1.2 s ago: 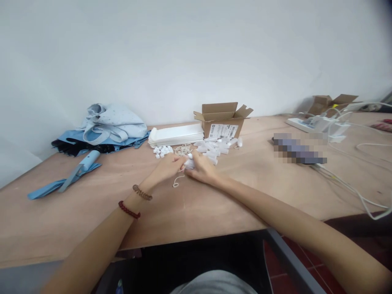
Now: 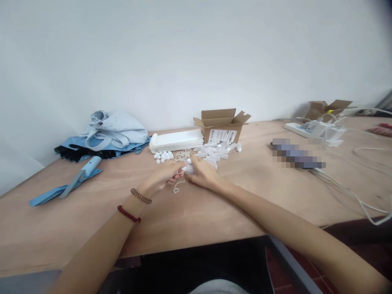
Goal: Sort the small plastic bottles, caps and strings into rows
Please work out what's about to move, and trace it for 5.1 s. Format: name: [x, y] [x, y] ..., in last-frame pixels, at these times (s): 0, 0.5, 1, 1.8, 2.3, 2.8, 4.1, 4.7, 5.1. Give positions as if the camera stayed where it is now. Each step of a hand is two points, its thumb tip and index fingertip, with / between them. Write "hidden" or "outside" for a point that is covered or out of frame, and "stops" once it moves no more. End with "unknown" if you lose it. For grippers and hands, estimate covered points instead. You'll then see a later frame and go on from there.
bunch of small translucent bottles: [189, 168] [190, 166] [188, 170] [189, 168] [187, 169] [187, 169] [196, 161] [192, 168] [195, 164]
small white bottle caps: [178, 174] [171, 168] [173, 167] [176, 166] hidden hidden [167, 169] hidden hidden
left hand: [189, 163]/[181, 174] [177, 158]/[176, 165] [189, 164]/[188, 164] [185, 163]/[186, 164] [186, 163]/[180, 171] [186, 162]/[179, 172] [180, 158]/[179, 159] [187, 160]/[182, 168] [186, 162]/[183, 165]
right hand: [189, 174]/[189, 163] [192, 172]/[189, 157] [192, 174]/[188, 164] [191, 173]/[190, 165] [190, 173]/[189, 167] [191, 173]/[189, 167] [192, 170]/[192, 167] [196, 170]/[193, 168] [193, 167]/[193, 162]

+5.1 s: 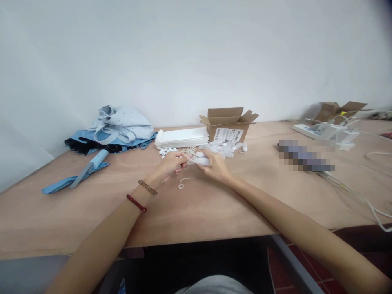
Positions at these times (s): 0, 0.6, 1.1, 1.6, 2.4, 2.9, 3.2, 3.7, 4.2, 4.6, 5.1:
left hand: [192, 159]/[189, 162] [192, 156]/[186, 166] [192, 156]/[188, 164] [188, 153]/[185, 163] [169, 140]/[166, 146] [175, 142]/[172, 146] [177, 144]/[174, 147] [175, 144]/[175, 150] [162, 140]/[169, 144] [173, 145]/[175, 146] [177, 163]/[181, 165]

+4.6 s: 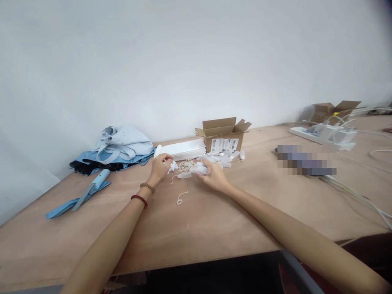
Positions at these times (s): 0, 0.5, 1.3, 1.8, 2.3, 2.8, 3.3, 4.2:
curled white string: [180, 198] [180, 198] [180, 198] [180, 198] [193, 177] [190, 175] stops
bunch of small translucent bottles: [200, 169] [200, 169] [193, 183] [200, 170] [211, 159] [208, 160] [210, 159] [219, 155]
small translucent bottle: [184, 176] [185, 175] [189, 187] hidden hidden hidden hidden hidden
left hand: [170, 159]/[173, 160] [176, 177]/[179, 178] [180, 171]/[182, 174] [178, 175]/[178, 178] [185, 171]/[186, 173] [202, 159]/[197, 163] [205, 166]/[198, 175] [186, 161]/[180, 164]
right hand: [199, 173]/[200, 170] [199, 174]/[197, 170] [189, 192]/[189, 185] [198, 177]/[198, 174] [209, 164]/[210, 160] [212, 164]/[208, 159] [217, 161]/[211, 156] [221, 157]/[219, 153]

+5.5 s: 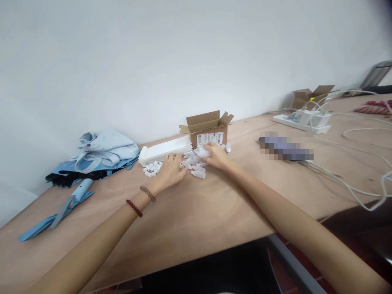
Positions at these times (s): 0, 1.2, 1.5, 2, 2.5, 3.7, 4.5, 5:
small white-capped bottles: [228, 149] [228, 149] [228, 149] [228, 149] hidden [226, 148] [222, 148] [217, 143]
left hand: [186, 168]/[185, 155] [212, 171]/[197, 146] [212, 171]/[200, 148] [213, 171]/[204, 151] [215, 170]/[208, 153] stops
right hand: [203, 158]/[203, 153] [197, 166]/[199, 143] [199, 163]/[202, 141] [201, 167]/[203, 142] [208, 151]/[213, 135] [225, 152]/[226, 148] [222, 152]/[221, 148] [218, 147]/[216, 141]

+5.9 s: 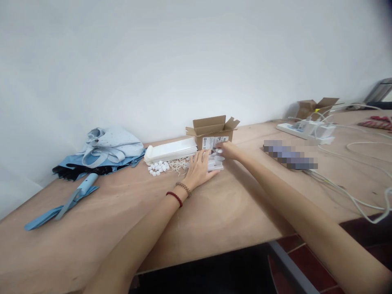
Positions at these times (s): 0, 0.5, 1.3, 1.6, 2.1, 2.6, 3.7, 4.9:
small white-capped bottles: [219, 150] [221, 150] [224, 149] [223, 150] [224, 150] hidden [219, 146] [199, 158]
left hand: [219, 171]/[211, 150] [219, 172]/[212, 152] [219, 172]/[211, 153] [219, 172]/[211, 153] [220, 170]/[212, 152] [222, 171]/[214, 151] [221, 175]/[213, 157] [188, 164]/[189, 158]

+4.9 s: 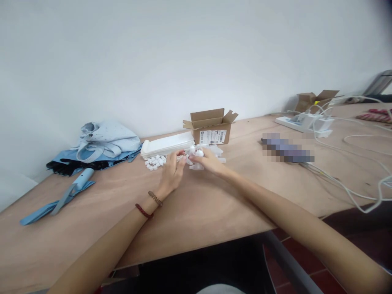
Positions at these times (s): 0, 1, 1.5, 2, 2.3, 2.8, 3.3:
small white-capped bottles: [196, 152] [189, 170] [191, 170] [196, 166] [196, 166] hidden hidden
left hand: [184, 158]/[185, 152] [189, 174]/[189, 174] [190, 172]/[185, 177] [193, 171]/[191, 181] [190, 167]/[189, 174] [187, 165]/[185, 174] [190, 165]/[191, 172]
right hand: [192, 156]/[194, 157] [183, 179]/[185, 171] [191, 173]/[187, 168] [196, 164]/[190, 158] [205, 159]/[197, 154] [202, 158]/[195, 153] [195, 163]/[190, 157]

